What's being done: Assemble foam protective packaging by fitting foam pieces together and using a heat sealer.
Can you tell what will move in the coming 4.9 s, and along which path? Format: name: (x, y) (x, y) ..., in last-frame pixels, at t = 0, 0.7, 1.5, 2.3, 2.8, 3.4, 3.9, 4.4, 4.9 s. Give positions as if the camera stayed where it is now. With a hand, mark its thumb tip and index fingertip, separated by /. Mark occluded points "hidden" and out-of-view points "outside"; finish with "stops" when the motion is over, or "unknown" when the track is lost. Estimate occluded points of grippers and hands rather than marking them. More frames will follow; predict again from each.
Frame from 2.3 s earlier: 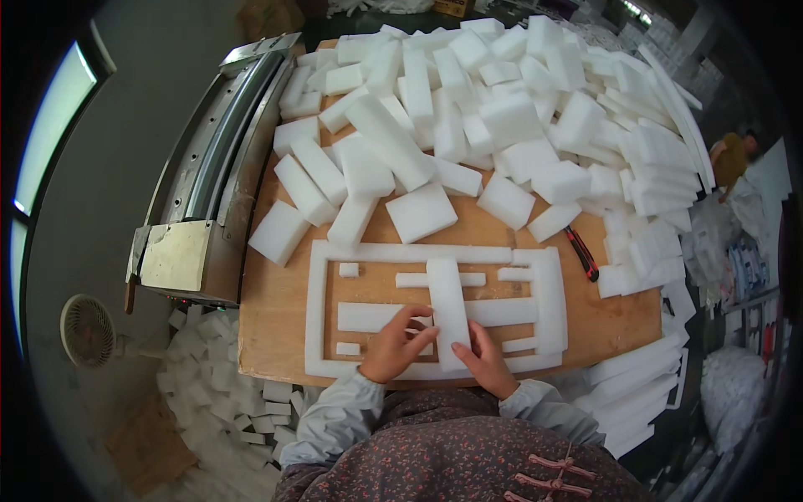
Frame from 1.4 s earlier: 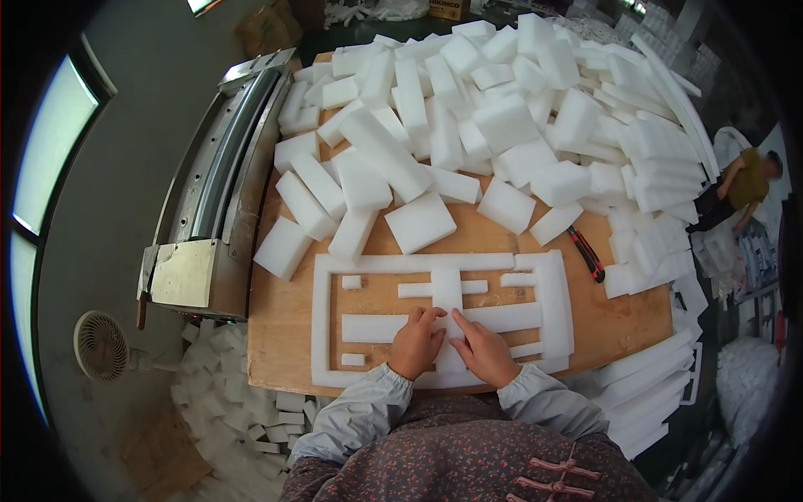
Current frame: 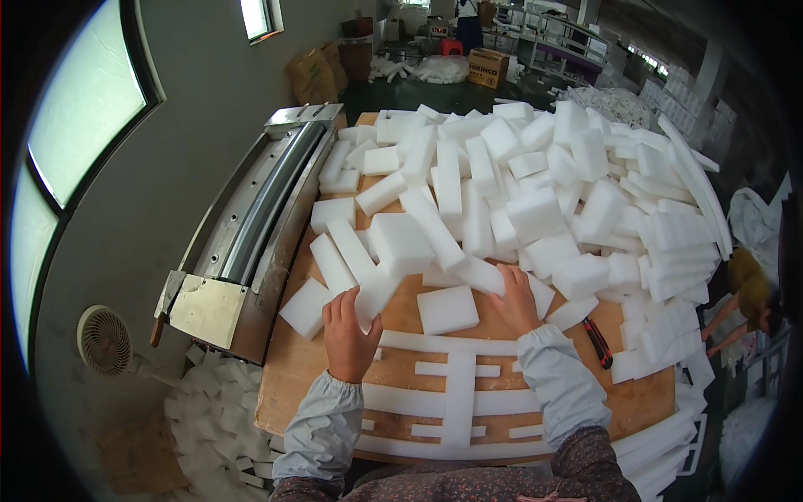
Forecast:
long white foam block: (433, 228) (578, 181) (545, 243) (490, 265) (477, 289) (473, 181) (453, 197) stops
oblong white foam block: (375, 292) (448, 160) (426, 248) stops
thick white foam block: (401, 242) (468, 100) (462, 145) stops
narrow white foam block: (335, 161) (335, 161) (335, 161) (335, 161) (341, 160) (317, 192) (330, 346) (346, 380) (346, 374)
left hand: (375, 315)/(358, 286) (444, 189)/(431, 151) (369, 234)/(351, 226) (341, 185)/(336, 183) (340, 178)/(333, 171) (307, 241)/(294, 220) (320, 394)/(303, 367) (349, 425)/(340, 392) (353, 417)/(345, 387)
right hand: (495, 293)/(503, 264) (572, 226)/(570, 217) (548, 296)/(554, 279) (491, 326)/(511, 304) (469, 351)/(491, 331) (496, 246)/(516, 223) (471, 387)/(479, 363) (455, 423)/(460, 402) (455, 424)/(461, 403)

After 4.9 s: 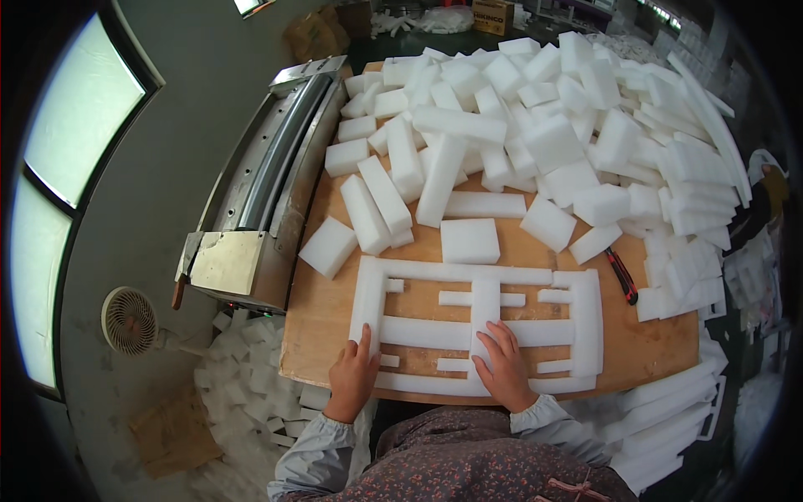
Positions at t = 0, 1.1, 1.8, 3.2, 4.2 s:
long white foam strip: hidden (685, 405) (671, 399) (325, 248) (188, 201)
left hand: (377, 356)/(368, 323) (490, 327)/(489, 289) (459, 325)/(450, 290) (234, 283)/(221, 231) (138, 204)/(127, 219)
right hand: (481, 357)/(486, 334) (555, 329)/(571, 307) (650, 395)/(657, 420) (550, 265)/(556, 206) (259, 203)/(231, 181)

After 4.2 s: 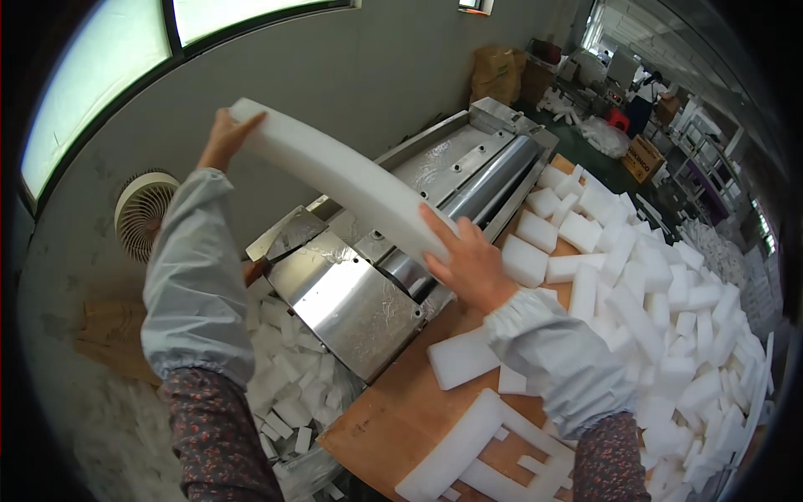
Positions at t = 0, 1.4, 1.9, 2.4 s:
long white foam strip: (349, 179) (319, 159) (392, 215) (511, 336)
left hand: (266, 109)/(238, 111) (244, 80)/(208, 82) (315, 132)/(283, 123) (419, 213)/(392, 173)
right hand: (433, 257)/(426, 208) (436, 246)/(433, 194) (474, 292)/(468, 242) (560, 414)/(568, 369)

